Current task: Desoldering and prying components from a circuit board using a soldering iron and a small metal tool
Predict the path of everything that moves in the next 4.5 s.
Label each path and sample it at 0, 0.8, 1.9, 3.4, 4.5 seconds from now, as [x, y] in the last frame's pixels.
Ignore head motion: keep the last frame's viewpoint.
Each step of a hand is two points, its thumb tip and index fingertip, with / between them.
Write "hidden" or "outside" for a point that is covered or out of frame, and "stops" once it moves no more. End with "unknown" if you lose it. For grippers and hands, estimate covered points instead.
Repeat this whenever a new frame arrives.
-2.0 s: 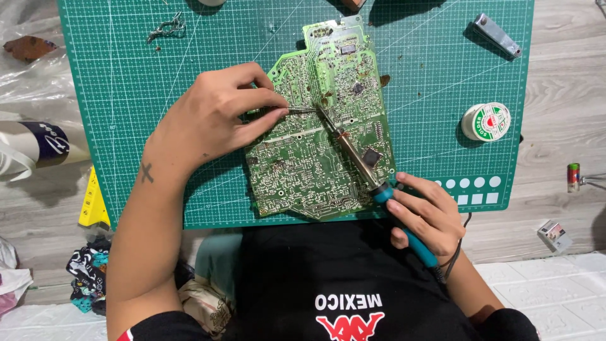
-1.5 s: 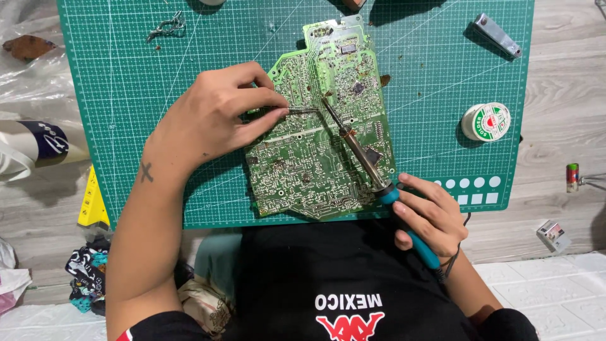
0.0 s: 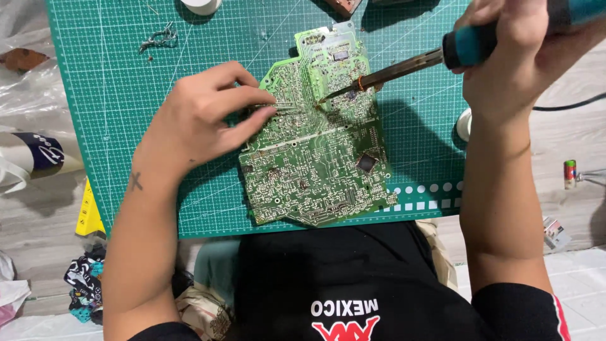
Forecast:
teal-handled soldering iron: [456, 50] [491, 5] [506, 51] [470, 76] [470, 76]
silver nail clipper: [492, 36] [492, 36] [492, 36] [352, 102] [350, 105]
right hand: outside outside [573, 58]/[547, 67] [368, 107]/[384, 104] [374, 107]/[376, 97]

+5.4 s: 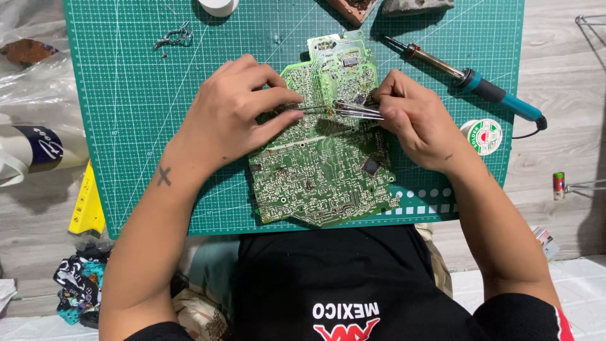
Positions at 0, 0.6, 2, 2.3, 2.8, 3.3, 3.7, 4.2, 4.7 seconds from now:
metal tweezers: [295, 109] [311, 111] [308, 110] [307, 108] [304, 108] [309, 100] stops
silver nail clipper: [360, 112] [353, 116] [355, 116] [359, 112] [363, 106] [367, 98] stops
left hand: [295, 108]/[296, 102] [328, 110]/[320, 107] [324, 115]/[326, 109] [313, 115]/[311, 114] [312, 106]/[305, 93] [305, 103]/[301, 97] [312, 103]/[310, 99] [309, 104]/[310, 97] [306, 100]/[307, 96]
right hand: [381, 107]/[391, 129] [360, 132]/[384, 130] [362, 131]/[388, 131] [374, 121]/[385, 127] [388, 109]/[388, 128] [388, 106]/[393, 122] [377, 103]/[393, 116] stops

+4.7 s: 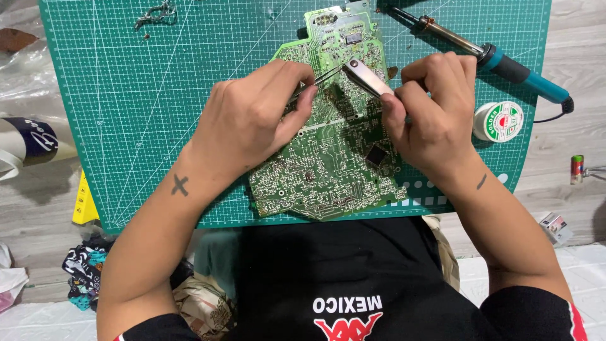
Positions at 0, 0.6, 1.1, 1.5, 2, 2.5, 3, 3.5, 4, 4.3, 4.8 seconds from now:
metal tweezers: [309, 86] [299, 96] [297, 96] [298, 97] [298, 94] [302, 96] [299, 96] [296, 98] [289, 91] [287, 90] [284, 88]
left hand: [304, 83]/[304, 79] [301, 93]/[301, 89] [296, 96]/[298, 89] [294, 99]/[300, 92] [296, 96]/[295, 83] [302, 96]/[303, 86] [298, 97]/[301, 90] [290, 98]/[292, 92] [281, 86]/[281, 85] [281, 84]/[278, 83] [279, 81]/[276, 83]
right hand: [382, 88]/[400, 102] [393, 89]/[403, 101] [369, 100]/[396, 104] [367, 99]/[394, 102] [367, 97]/[392, 104] [367, 97]/[395, 106] [364, 98]/[392, 107] [368, 89]/[385, 86] [373, 82]/[373, 70] [378, 87]/[373, 74] [388, 83]/[370, 65]

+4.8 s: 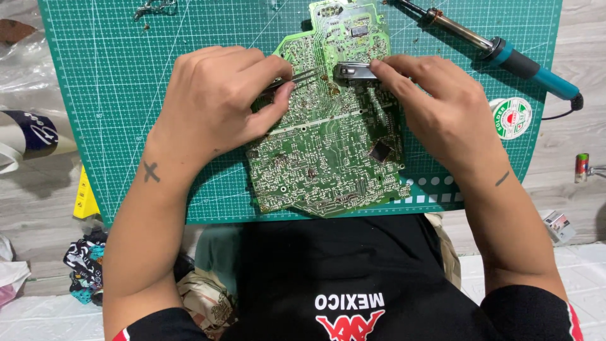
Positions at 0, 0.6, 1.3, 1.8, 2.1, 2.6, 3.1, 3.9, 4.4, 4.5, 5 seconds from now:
metal tweezers: [286, 81] [283, 80] [274, 69] [262, 61] [257, 56] [254, 54] [254, 54] [259, 58] stops
silver nail clipper: [362, 71] [353, 71] [343, 72] [342, 74] [342, 78] [349, 75] [348, 77] [346, 86] [353, 87] stops
left hand: [281, 74]/[278, 76] [278, 71]/[275, 73] [274, 62]/[270, 64] [265, 53]/[261, 50] [264, 50]/[257, 47] [260, 45]/[252, 42] [260, 45]/[252, 42] [262, 48]/[258, 49] stops
right hand: [394, 77]/[376, 57] [381, 77]/[361, 68] [371, 81]/[352, 71] [367, 78]/[357, 73] [367, 84]/[359, 79] [378, 80]/[370, 72] [380, 81]/[373, 79] [369, 91]/[372, 77] [375, 92]/[377, 83] [373, 92]/[374, 83] [372, 94]/[376, 91]

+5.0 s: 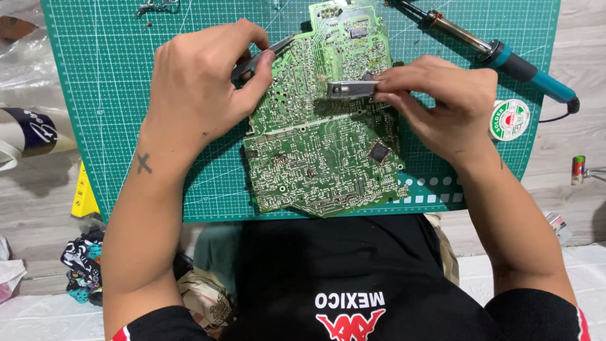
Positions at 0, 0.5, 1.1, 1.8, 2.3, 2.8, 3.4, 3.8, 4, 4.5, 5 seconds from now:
metal tweezers: [261, 58] [263, 55] [263, 57] [260, 55] [257, 56] [255, 39] [255, 35] [256, 35] [255, 34] [244, 30] [255, 14]
silver nail clipper: [354, 89] [350, 92] [351, 89] [356, 92] [369, 89] [376, 91] [378, 92] [376, 89] [374, 87] [359, 86] [366, 83]
left hand: [263, 48]/[262, 49] [264, 48]/[260, 46] [264, 47]/[260, 48] [262, 49]/[258, 46] [259, 48]/[252, 45] [255, 40]/[248, 35] [253, 39]/[251, 25] [255, 40]/[251, 23] [252, 39]/[250, 22] [243, 34]/[240, 13] outside/[244, 1]
right hand: [373, 96]/[378, 93] [376, 95]/[379, 86] [375, 90]/[376, 79] [380, 95]/[374, 77] [383, 101]/[380, 80] [395, 101]/[396, 82] [397, 101]/[396, 80] [393, 100]/[390, 79] [390, 101]/[386, 77] [384, 95]/[378, 70] [385, 91]/[385, 70]

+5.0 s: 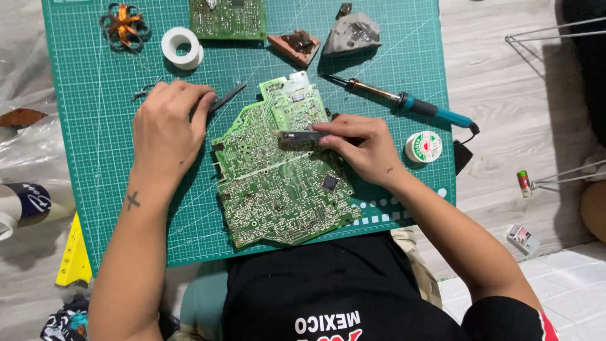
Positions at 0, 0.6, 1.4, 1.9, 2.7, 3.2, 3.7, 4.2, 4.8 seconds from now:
silver nail clipper: [303, 138] [302, 138] [317, 120] [332, 113] [299, 130] [293, 145] stops
left hand: [210, 95]/[210, 97] [193, 74]/[197, 109] [274, 225]/[273, 213] [268, 212]/[263, 207] [225, 101]/[218, 105] [206, 95]/[217, 79] [208, 96]/[217, 78] [219, 96]/[224, 82] [224, 99]/[235, 87]
right hand: [318, 142]/[314, 128] [317, 143]/[310, 130] [339, 123]/[329, 112] [350, 116]/[340, 107] [318, 128]/[312, 119] [309, 142]/[307, 133] stops

